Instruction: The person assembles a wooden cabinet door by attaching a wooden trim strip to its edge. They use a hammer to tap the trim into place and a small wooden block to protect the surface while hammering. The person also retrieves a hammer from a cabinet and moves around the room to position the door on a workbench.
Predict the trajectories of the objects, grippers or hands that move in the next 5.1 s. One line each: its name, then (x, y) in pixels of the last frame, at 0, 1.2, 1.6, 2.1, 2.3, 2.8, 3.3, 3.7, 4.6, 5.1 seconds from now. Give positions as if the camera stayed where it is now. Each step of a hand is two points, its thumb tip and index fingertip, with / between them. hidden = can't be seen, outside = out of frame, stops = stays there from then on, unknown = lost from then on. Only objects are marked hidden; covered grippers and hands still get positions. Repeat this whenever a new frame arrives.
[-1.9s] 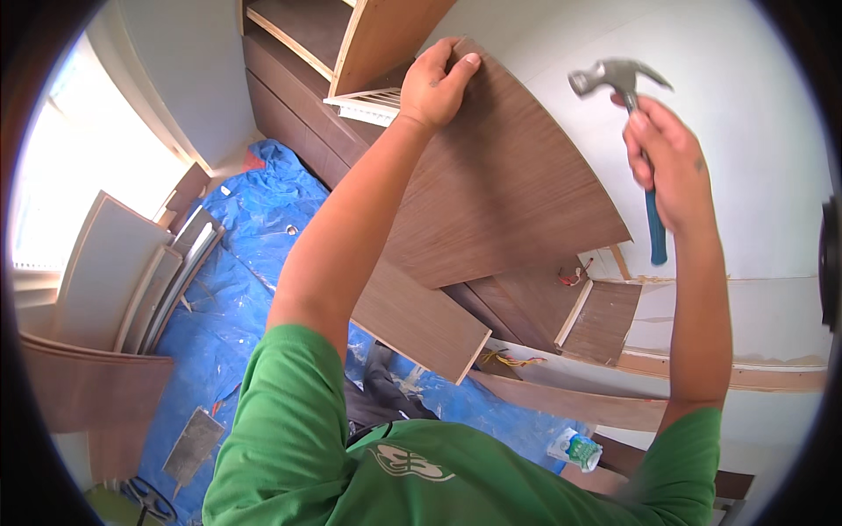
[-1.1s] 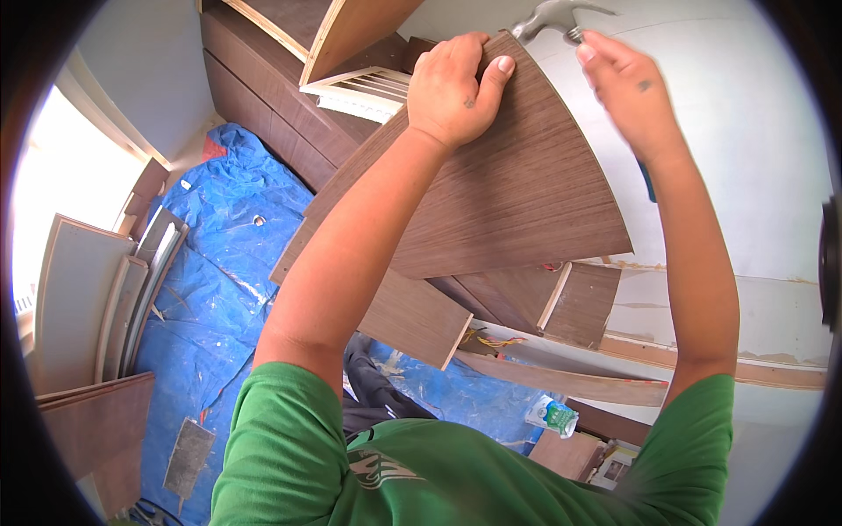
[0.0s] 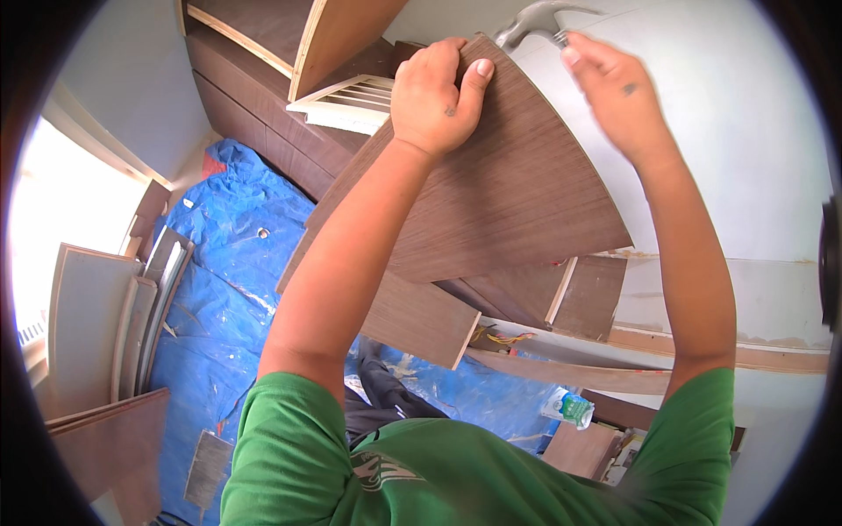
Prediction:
claw hammer with teal handle: (574, 53) hidden (641, 164) (653, 192) (679, 252) (668, 244) (664, 234) (660, 224) (667, 250) (604, 128)
dark wood-grain panel without hinges: (467, 191) (488, 189) (491, 187) (491, 193) (501, 201) (497, 212) (489, 204) (501, 202) (556, 192) (551, 184)
left hand: (487, 66)/(461, 47) (484, 63)/(454, 46) (486, 63)/(459, 49) (479, 60)/(456, 48) (492, 68)/(471, 36) (536, 142)/(555, 111) (534, 140)/(551, 111) (547, 139)/(556, 115) (527, 134)/(547, 125) (519, 145)/(521, 111)
right hand: (570, 48)/(565, 37) (561, 28)/(556, 39) (578, 40)/(571, 54) (634, 126)/(616, 120) (663, 175)/(648, 159) (658, 171)/(645, 140) (650, 161)/(636, 136) (661, 173)/(652, 149) (670, 240)/(663, 217) (609, 141)/(600, 111)

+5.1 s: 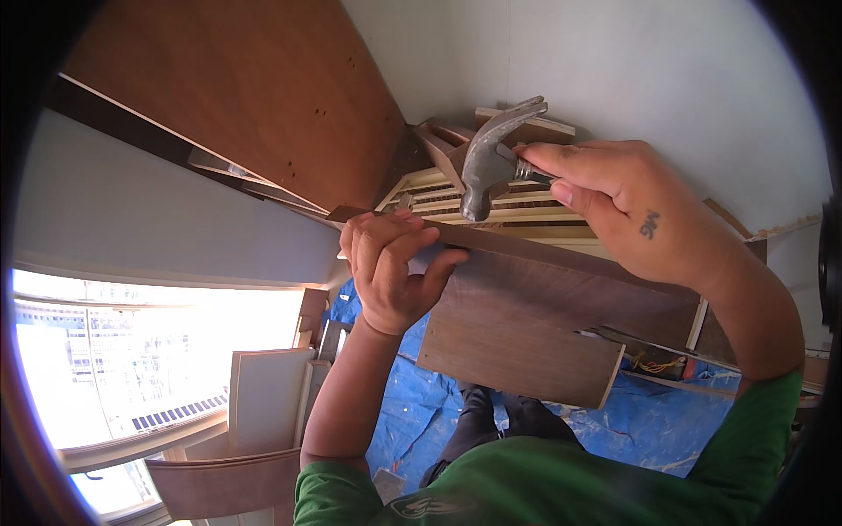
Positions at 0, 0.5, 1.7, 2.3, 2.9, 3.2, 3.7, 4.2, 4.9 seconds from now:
claw hammer with teal handle: (546, 175) (537, 201) (552, 165) (669, 195) (710, 251) (683, 266) (711, 327) (673, 344) (644, 401)
dark wood-grain panel without hinges: (520, 280) (514, 280) (511, 290) (498, 313) (519, 324) (510, 328) (524, 318) (534, 336) (541, 384)
left hand: (468, 252)/(427, 234) (470, 253)/(429, 235) (466, 246)/(432, 229) (470, 238)/(470, 231) (550, 252)/(560, 241) (569, 259)/(574, 245) (566, 255)/(561, 220) (556, 304)/(526, 282) (543, 368)/(523, 348)
right hand: (563, 188)/(528, 152) (565, 200)/(513, 170) (565, 179)/(519, 147) (667, 199)/(643, 155) (710, 257)/(700, 214) (694, 279)/(679, 249) (713, 324)/(697, 327) (669, 349)/(662, 361) (638, 420)/(642, 427)

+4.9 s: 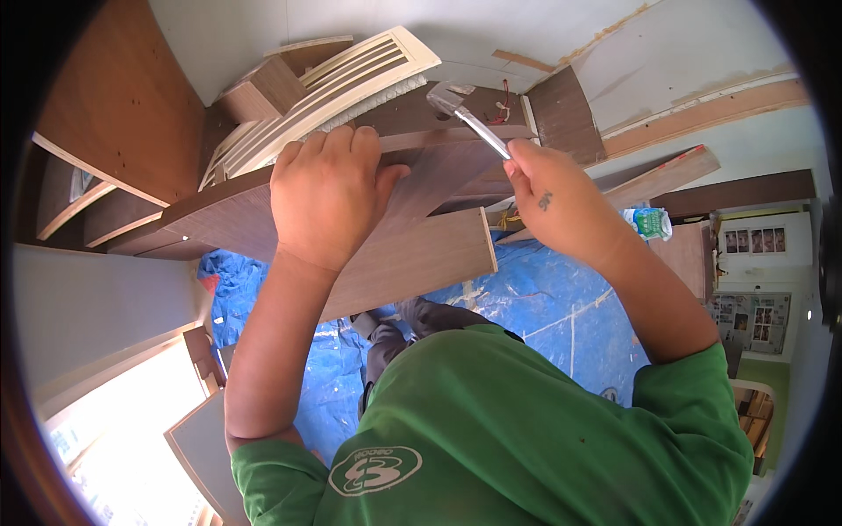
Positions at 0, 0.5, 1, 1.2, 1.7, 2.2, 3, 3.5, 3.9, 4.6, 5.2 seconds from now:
claw hammer with teal handle: (504, 150) (535, 153) (537, 152) (568, 173) (559, 138) (544, 122) (540, 130) (540, 136) (511, 141) (457, 152) (394, 167)
dark wood-grain panel without hinges: (401, 184) (401, 187) (396, 190) (391, 199) (343, 211) (339, 218) (323, 217) (302, 246) (287, 265) (238, 279) (239, 276)
left hand: (395, 173)/(364, 154) (399, 175)/(366, 156) (395, 173)/(364, 153) (400, 172)/(372, 147) (386, 130)/(353, 124) (389, 126)/(359, 112) (319, 148)/(285, 141) (323, 160)/(293, 155) (313, 158)/(292, 134) (289, 156)/(275, 90) (304, 149)/(291, 69)
right hand: (512, 169)/(521, 173) (543, 169)/(547, 174) (541, 165)/(545, 170) (563, 172)/(561, 181) (558, 135)/(548, 150) (543, 114)/(539, 132) (530, 118)/(542, 144) (524, 123)/(542, 150) (496, 134)/(521, 163) (435, 147)/(469, 173) (366, 157)/(401, 180)

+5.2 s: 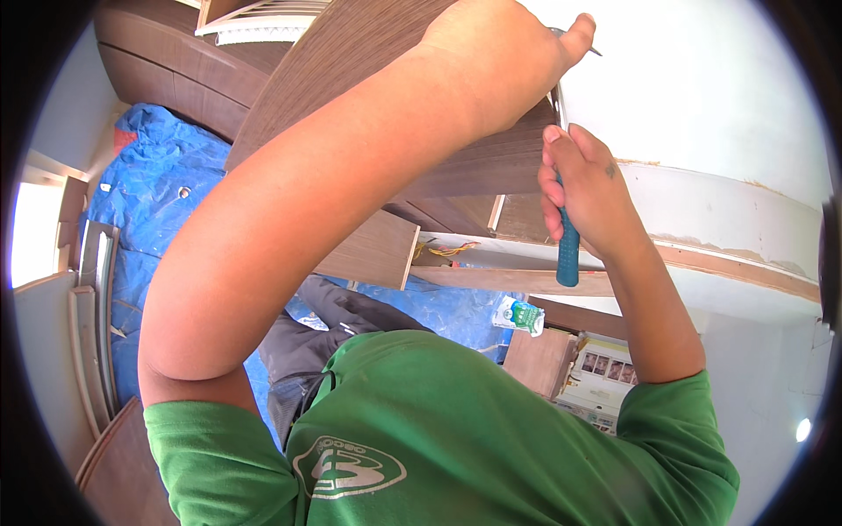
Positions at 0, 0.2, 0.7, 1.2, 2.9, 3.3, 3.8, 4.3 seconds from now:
claw hammer with teal handle: (563, 151) (560, 144) (580, 191) (586, 220) (421, 366) (421, 383) (410, 412) (369, 448)
dark wood-grain panel without hinges: (395, 92) (393, 86) (408, 100) (439, 131) (468, 154) (452, 149) (490, 185) (490, 185)
left hand: (512, 71)/(563, 26) (516, 70)/(571, 22) (496, 75)/(549, 28) (499, 94)/(559, 21) (544, 128)/(553, 113) (546, 106)/(552, 98) (482, 227)/(496, 211) (474, 370)/(460, 371)
right hand: (550, 126)/(553, 162) (548, 124)/(550, 161) (571, 179)/(570, 208) (580, 210)/(576, 232) (421, 360)/(415, 369) (420, 376)/(415, 385) (409, 407)/(402, 418) (364, 450)/(357, 452)

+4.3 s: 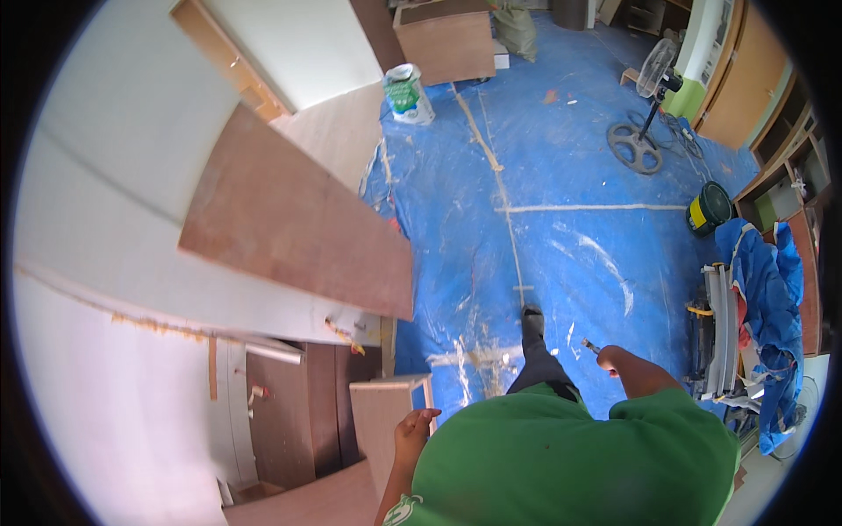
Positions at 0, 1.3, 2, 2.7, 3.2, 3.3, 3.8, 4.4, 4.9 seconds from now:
claw hammer with teal handle: (600, 354) (619, 208) (569, 61) (531, 13) outside outside outside stops
left hand: (427, 409)/(436, 414) (514, 1)/outside (507, 20)/(507, 23) outside/(468, 1) (458, 9)/(449, 9) stops
right hand: (601, 364)/(603, 371) (614, 224)/(622, 231) (571, 74)/(577, 78) (536, 22)/(541, 25) outside outside (454, 0)/(456, 1) outside outside

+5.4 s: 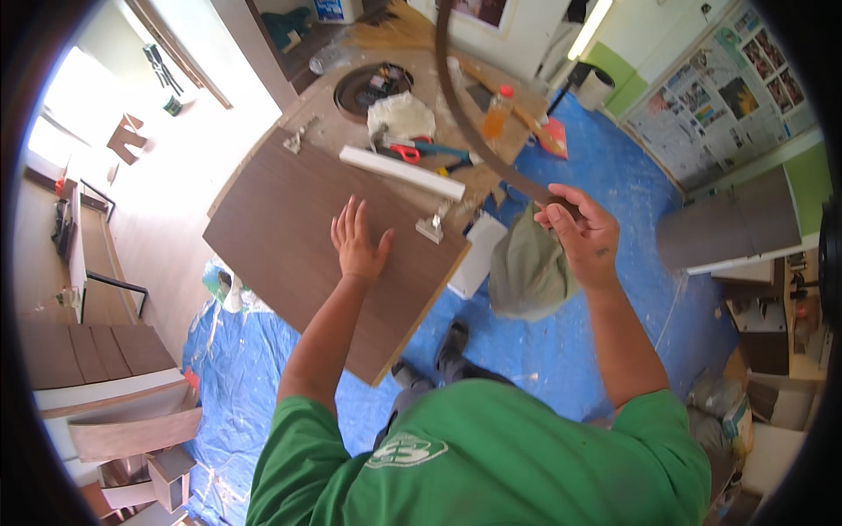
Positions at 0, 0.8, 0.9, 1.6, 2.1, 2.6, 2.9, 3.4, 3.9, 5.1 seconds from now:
thin brown trim strip: (463, 125) (471, 377) (470, 376) (474, 355) (456, 355) (460, 348) (457, 339) (443, 336) (438, 341) (419, 332)
left hand: (392, 234)/(369, 204) (416, 410)/(407, 413) (420, 411)/(409, 414) (415, 415)/(405, 416) (386, 403)/(373, 407) (387, 407)/(369, 400) (382, 399)/(366, 397) (381, 389)/(375, 391) (381, 386)/(374, 388) (379, 379)/(372, 379)
right hand: (551, 207)/(549, 190) (509, 339)/(514, 327) (500, 333)/(507, 322) (511, 283)/(516, 271) (513, 292)/(516, 269) (520, 278)/(525, 265) (518, 276)/(527, 263) (506, 275)/(511, 261) (497, 285)/(500, 267) (472, 274)/(481, 259)

